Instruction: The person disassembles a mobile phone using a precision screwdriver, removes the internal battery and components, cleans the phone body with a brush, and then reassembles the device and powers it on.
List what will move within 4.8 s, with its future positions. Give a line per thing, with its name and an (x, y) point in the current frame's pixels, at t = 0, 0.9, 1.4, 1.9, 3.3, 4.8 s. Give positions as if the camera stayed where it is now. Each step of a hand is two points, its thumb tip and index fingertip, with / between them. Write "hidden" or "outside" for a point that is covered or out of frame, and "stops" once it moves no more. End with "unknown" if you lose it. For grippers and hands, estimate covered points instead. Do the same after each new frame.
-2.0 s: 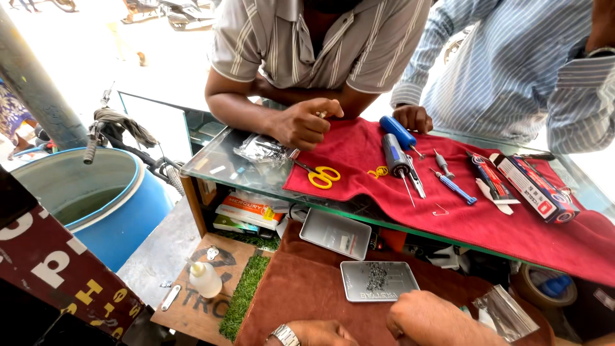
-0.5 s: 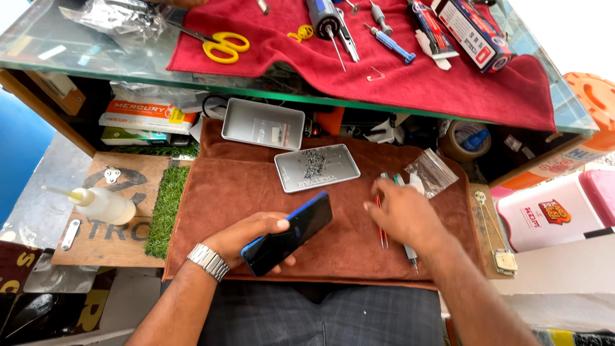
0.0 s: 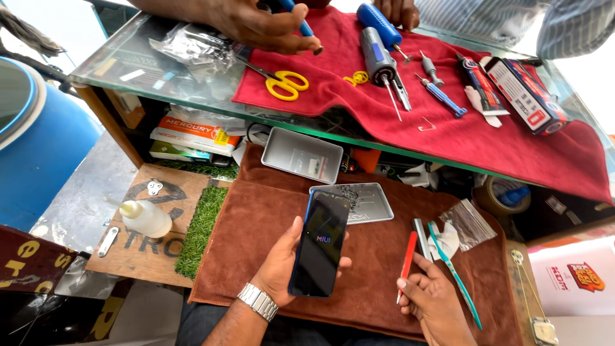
blue smartphone: (320, 243) (315, 242) (319, 243) (318, 242) (332, 257) (328, 260)
red tweezers: (407, 264) (389, 275) (390, 279) (429, 263) (396, 276) (351, 273)
left hand: (295, 215)/(335, 220) (257, 204)/(342, 209) (264, 206)/(347, 212) (265, 206)/(342, 207) (320, 238)/(327, 209) (323, 239)/(326, 212)
right hand: (402, 282)/(410, 258) (380, 261)/(387, 251) (378, 261)/(382, 249) (420, 250)/(411, 238) (382, 261)/(389, 243) (333, 255)/(337, 244)

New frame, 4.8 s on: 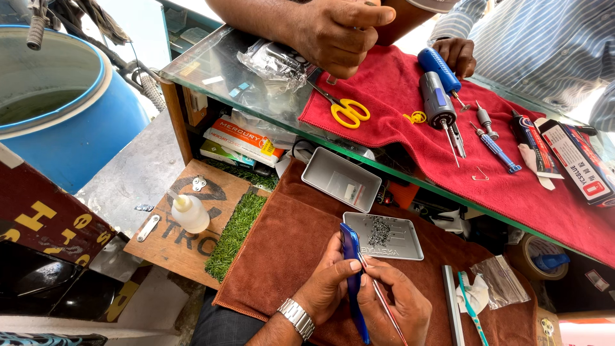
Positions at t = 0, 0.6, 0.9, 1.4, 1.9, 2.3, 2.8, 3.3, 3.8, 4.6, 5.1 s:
blue smartphone: (355, 283) (354, 283) (354, 283) (335, 272) (345, 275) (347, 278) (345, 275) (344, 274) (333, 274) (347, 276) (348, 276)
red tweezers: (383, 301) (383, 305) (397, 318) (422, 309) (413, 311) (413, 312) (408, 306) (399, 303) stops
small clear zip bag: (500, 281) (500, 281) (500, 281) (500, 281) (500, 281) (500, 281) (500, 281) (501, 277) (505, 274) (444, 282) (426, 315)
left hand: (357, 261)/(357, 234) (356, 261)/(357, 232) (351, 259)/(357, 232) (309, 228)/(353, 226) (320, 237)/(362, 236) (323, 237)/(364, 245) (323, 235)/(360, 241) (321, 235)/(359, 241) (313, 237)/(345, 237) (325, 235)/(362, 245) (327, 233)/(365, 247)
right hand: (363, 278)/(368, 268) (361, 276)/(365, 266) (370, 279)/(376, 265) (399, 294)/(425, 274) (397, 296)/(416, 275) (400, 293)/(405, 280) (411, 301)/(414, 269) (506, 302)/(521, 280) (542, 282)/(527, 284) (459, 280)/(469, 273) (429, 278)/(442, 290)

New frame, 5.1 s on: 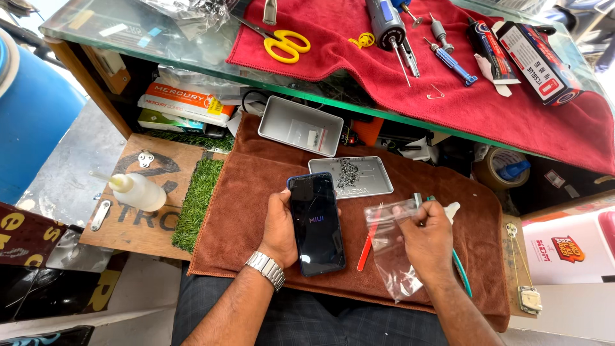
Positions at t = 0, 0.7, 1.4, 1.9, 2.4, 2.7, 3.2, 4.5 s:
small clear zip bag: (396, 245) (398, 258) (398, 259) (399, 244) (401, 238) (483, 175) (400, 216) (405, 229)
left hand: (288, 186)/(329, 192) (287, 186)/(328, 190) (288, 188)/(329, 191) (288, 189)/(329, 191) (288, 189)/(330, 192) (288, 189)/(329, 192) (290, 189)/(330, 190) (306, 207)/(325, 188)
right hand: (397, 211)/(410, 219) (387, 223)/(385, 214) (393, 234)/(390, 226) (406, 232)/(407, 224) (400, 225)/(399, 224) (430, 197)/(459, 172) (384, 251)/(395, 225) (385, 252)/(397, 231)

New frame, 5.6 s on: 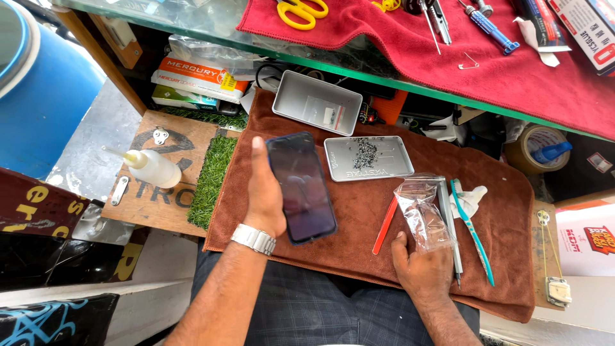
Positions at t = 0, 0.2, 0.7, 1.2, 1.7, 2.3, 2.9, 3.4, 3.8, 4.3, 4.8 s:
blue smartphone: (301, 187) (286, 185) (286, 200) (286, 200) (301, 199) (291, 168) (318, 187) (319, 185) (314, 179) (326, 185) (326, 186)
left hand: (254, 143)/(290, 146) (239, 136)/(260, 139) (233, 122)/(219, 121) (311, 195)/(270, 140) (318, 213)/(279, 145) (298, 162)/(277, 138) (290, 167)/(318, 162) (277, 158)/(320, 162) (273, 160)/(326, 157) (313, 176)/(330, 170) (324, 190)/(328, 168)

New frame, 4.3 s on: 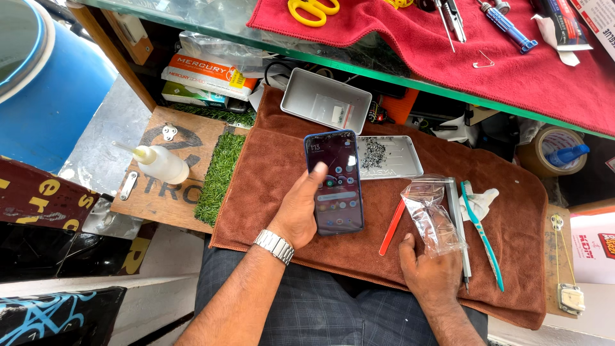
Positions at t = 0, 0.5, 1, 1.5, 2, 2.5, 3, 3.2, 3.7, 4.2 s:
left hand: (321, 173)/(339, 167) (332, 188)/(337, 166) (324, 177)/(336, 167) (306, 163)/(336, 162) (321, 177)/(335, 164) (308, 161)/(344, 163) (324, 172)/(343, 169) (338, 187)/(342, 175) (331, 188)/(341, 172) (317, 165)/(325, 161)

